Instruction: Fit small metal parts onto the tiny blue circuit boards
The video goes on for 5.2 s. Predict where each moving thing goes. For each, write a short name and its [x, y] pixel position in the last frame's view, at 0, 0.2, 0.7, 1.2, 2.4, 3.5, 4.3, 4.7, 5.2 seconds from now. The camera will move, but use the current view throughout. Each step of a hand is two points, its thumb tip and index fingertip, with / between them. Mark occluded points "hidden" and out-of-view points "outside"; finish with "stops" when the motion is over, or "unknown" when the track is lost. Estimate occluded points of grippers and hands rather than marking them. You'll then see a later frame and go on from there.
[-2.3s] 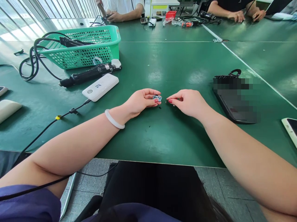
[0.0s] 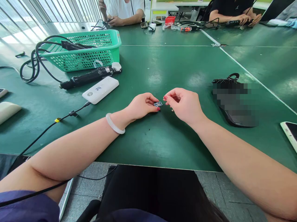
tiny dark metal part: [159, 111] [159, 111] [159, 111] [159, 111] [159, 111] [162, 104] hidden hidden [159, 102]
left hand: [161, 110]/[158, 103] [160, 110]/[158, 103] [160, 110]/[158, 103] [160, 111]/[159, 104] [159, 106]/[156, 99] [162, 108]/[158, 101] [163, 103]/[159, 103] [161, 103]/[158, 100] [159, 103]/[158, 99]
right hand: [166, 97]/[165, 101] [165, 100]/[165, 102] [169, 97]/[165, 97] [165, 100]/[164, 102] [174, 105]/[168, 103] [164, 105]/[163, 107] [163, 100]/[164, 102] [165, 102]/[162, 105] [165, 101]/[161, 101]

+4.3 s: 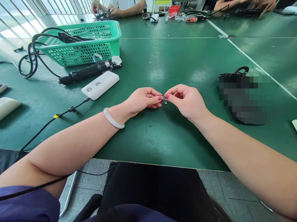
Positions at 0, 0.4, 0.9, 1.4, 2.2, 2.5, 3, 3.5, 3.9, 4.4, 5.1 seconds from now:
tiny blue circuit board: [163, 97] [161, 97] [159, 96] [159, 96] [161, 101] [159, 102] [160, 101] [161, 97] [159, 97] [120, 96] [95, 107]
left hand: [165, 98]/[161, 98] [163, 99]/[160, 95] [161, 99]/[160, 95] [160, 99]/[159, 94] [161, 108]/[161, 99] [161, 107]/[161, 100] [161, 107]/[161, 99] [161, 106]/[161, 93] [160, 94]/[162, 91] [122, 100]/[124, 95] [101, 110]/[97, 107]
right hand: [166, 95]/[166, 98] [167, 97]/[164, 100] [167, 97]/[163, 97] [165, 102]/[166, 104] [175, 94]/[171, 100] [167, 97]/[163, 103] [167, 98]/[163, 99] [166, 99]/[164, 97] [160, 99]/[161, 100] [169, 95]/[167, 89] [171, 94]/[168, 86]

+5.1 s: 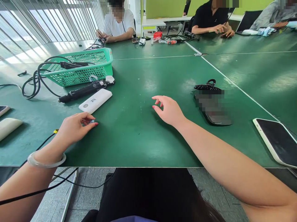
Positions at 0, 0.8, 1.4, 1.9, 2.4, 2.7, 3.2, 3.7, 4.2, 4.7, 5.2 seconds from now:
tiny blue circuit board: [92, 121] [117, 111] [136, 103] [140, 108] [144, 111] [145, 112] [145, 113] [145, 110] [135, 103] [142, 109] [144, 110]
left hand: [97, 124]/[94, 121] [106, 111]/[108, 111] [140, 103]/[138, 102] [143, 109]/[146, 105] [146, 114]/[148, 107] [147, 116]/[149, 106] [144, 115]/[150, 106] [145, 115]/[149, 103] [138, 105]/[140, 101] [140, 109]/[144, 105] [145, 111]/[143, 108]
right hand: [155, 106]/[152, 100] [154, 109]/[150, 102] [150, 114]/[147, 113] [153, 115]/[153, 118] [150, 110]/[149, 109] [148, 111]/[147, 113] [147, 111]/[148, 114] [145, 109]/[148, 113] [145, 116]/[143, 115] [147, 109]/[147, 110] [149, 106]/[147, 108]

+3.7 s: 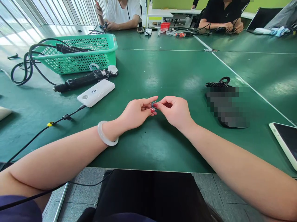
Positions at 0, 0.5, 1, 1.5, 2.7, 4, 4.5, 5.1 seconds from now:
tiny blue circuit board: [154, 105] [142, 97] [149, 104] [152, 105] [146, 101] [145, 100] [151, 106] [147, 101]
left hand: [153, 111]/[158, 98] [146, 100]/[147, 95] [148, 103]/[152, 100] [154, 107]/[152, 103] [146, 103]/[145, 99] [146, 101]/[144, 98] [152, 108]/[151, 103] [146, 101]/[146, 99]
right hand: [154, 104]/[156, 109] [152, 112]/[150, 111] [156, 105]/[155, 105] [158, 101]/[156, 104] [152, 106]/[151, 110] [153, 106]/[150, 105] [156, 104]/[151, 104] [155, 111]/[155, 107]

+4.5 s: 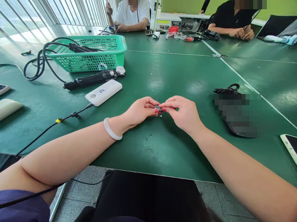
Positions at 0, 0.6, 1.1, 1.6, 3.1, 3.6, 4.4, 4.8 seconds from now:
tiny blue circuit board: [158, 109] [155, 103] [155, 104] [155, 105] [159, 110] [162, 106] [144, 106] [99, 108]
small rectangular silver metal frame: [159, 116] [159, 116] [160, 117] hidden [160, 111] [162, 106] hidden hidden
left hand: [160, 111]/[158, 106] [154, 104]/[154, 101] [155, 104]/[154, 102] [155, 105]/[154, 102] [161, 114]/[158, 108] [159, 114]/[159, 102] [146, 106]/[151, 102] [102, 112]/[105, 108]
right hand: [163, 107]/[158, 107] [162, 114]/[161, 110] [163, 114]/[161, 116] [166, 116]/[162, 118] [165, 109]/[162, 108] [166, 108]/[164, 106] [159, 112]/[158, 109] [166, 108]/[163, 104]

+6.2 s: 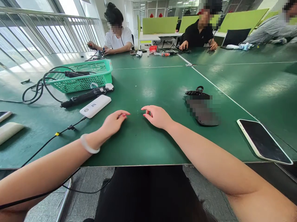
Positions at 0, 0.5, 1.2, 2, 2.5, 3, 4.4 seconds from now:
tiny blue circuit board: [119, 114] [134, 108] [137, 112] [141, 113] [140, 111] [139, 115] [134, 108]
left hand: [126, 115]/[130, 115] [136, 108]/[138, 107] [137, 109]/[140, 109] [143, 112]/[143, 111] [142, 113]/[143, 110] [138, 113]/[141, 110] [135, 110]/[135, 107]
right hand: [145, 115]/[141, 111] [148, 120]/[145, 118] [145, 111]/[145, 110] [139, 112]/[143, 113] [142, 108]/[144, 113] [149, 114]/[147, 117] [143, 119]/[141, 119]

